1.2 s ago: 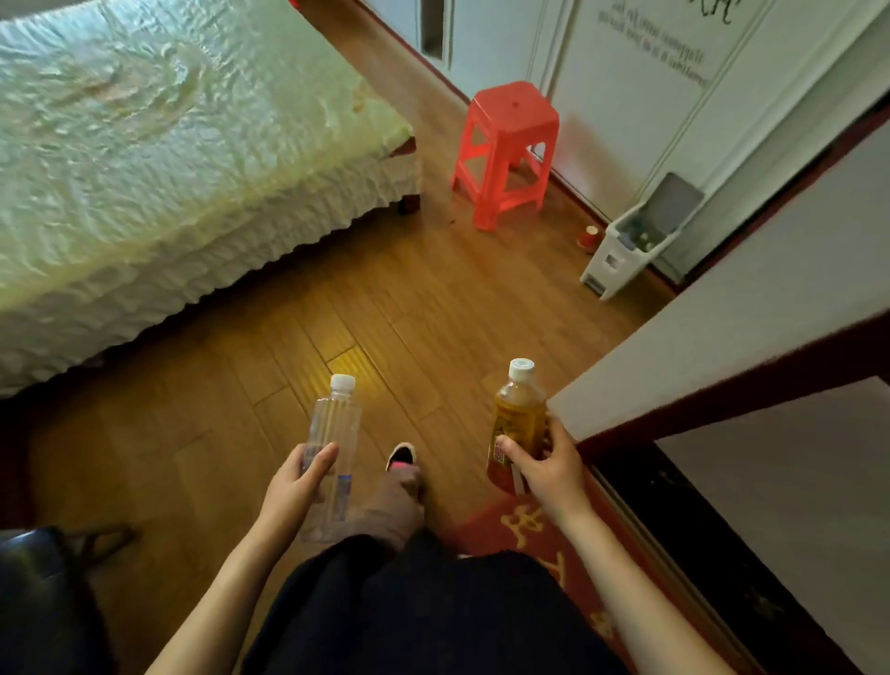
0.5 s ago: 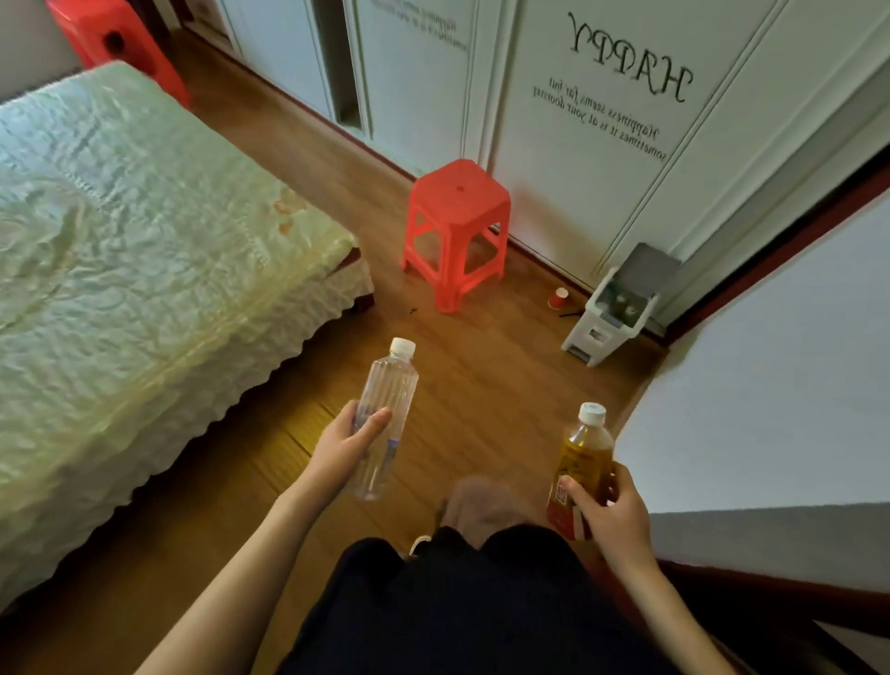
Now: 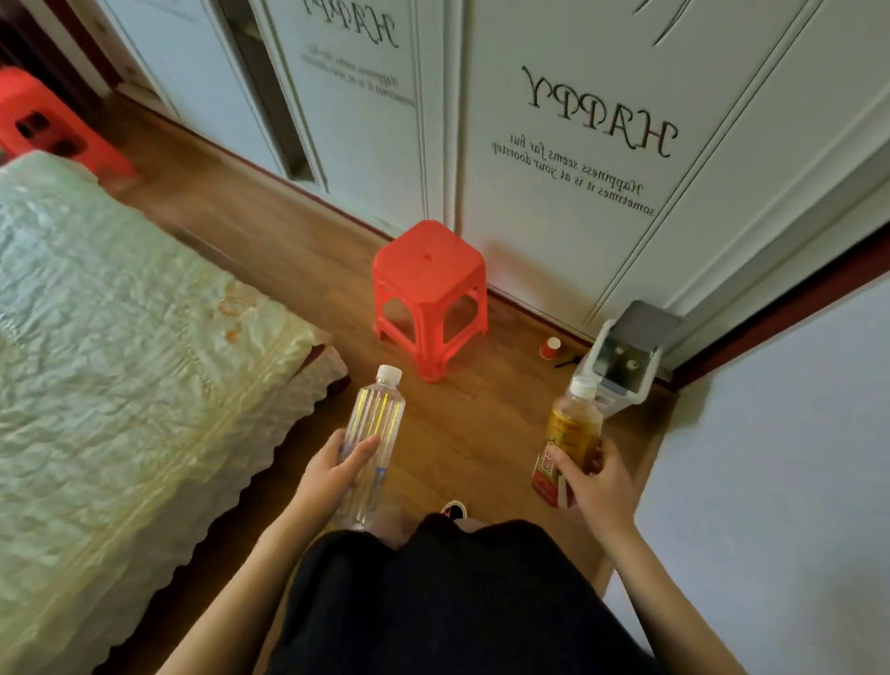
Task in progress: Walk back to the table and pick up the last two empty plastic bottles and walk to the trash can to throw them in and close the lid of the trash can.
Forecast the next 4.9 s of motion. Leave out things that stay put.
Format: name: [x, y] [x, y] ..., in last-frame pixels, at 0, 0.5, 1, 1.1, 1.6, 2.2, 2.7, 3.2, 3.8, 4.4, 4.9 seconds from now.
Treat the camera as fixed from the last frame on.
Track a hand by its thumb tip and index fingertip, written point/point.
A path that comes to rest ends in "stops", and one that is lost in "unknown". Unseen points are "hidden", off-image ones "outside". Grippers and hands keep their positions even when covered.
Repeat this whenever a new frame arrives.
clear plastic water bottle: [371, 448] [437, 271] [587, 209] [604, 222] [627, 322] [630, 361] [626, 362] [632, 370] [638, 355] stops
tea bottle with yellow and red label: [569, 440] [597, 310] [681, 299] [695, 310] [695, 346] [670, 379] [672, 378] [666, 388] [662, 372] [622, 364] [618, 363]
left hand: [378, 438]/[376, 434] [442, 267]/[437, 277] [595, 208]/[586, 212] [614, 221]/[601, 226] [636, 323]/[618, 325] [636, 359]/[626, 363] [635, 361]/[621, 363] [640, 374]/[624, 372] [624, 353]/[623, 350] [599, 347]/[594, 350] [599, 348]/[592, 353]
right hand: [554, 448]/[576, 430] [580, 314]/[603, 311] [661, 295]/[689, 307] [679, 303]/[704, 317] [694, 330]/[697, 360] [662, 377]/[667, 385] [665, 378]/[669, 385] [659, 386]/[664, 394] [657, 371]/[661, 376] [627, 354]/[623, 369] [615, 353]/[617, 365]

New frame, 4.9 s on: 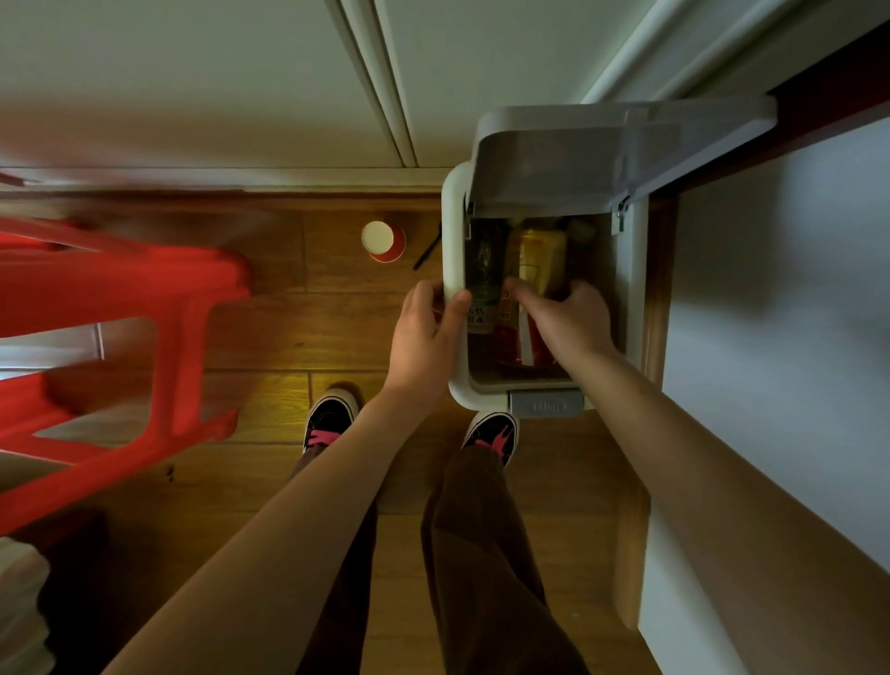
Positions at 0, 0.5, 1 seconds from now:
grey trash can lid: [598, 156] [598, 156] [566, 253]
right hand: [514, 275]/[532, 281] [792, 164]/[779, 137] [651, 275]/[636, 260]

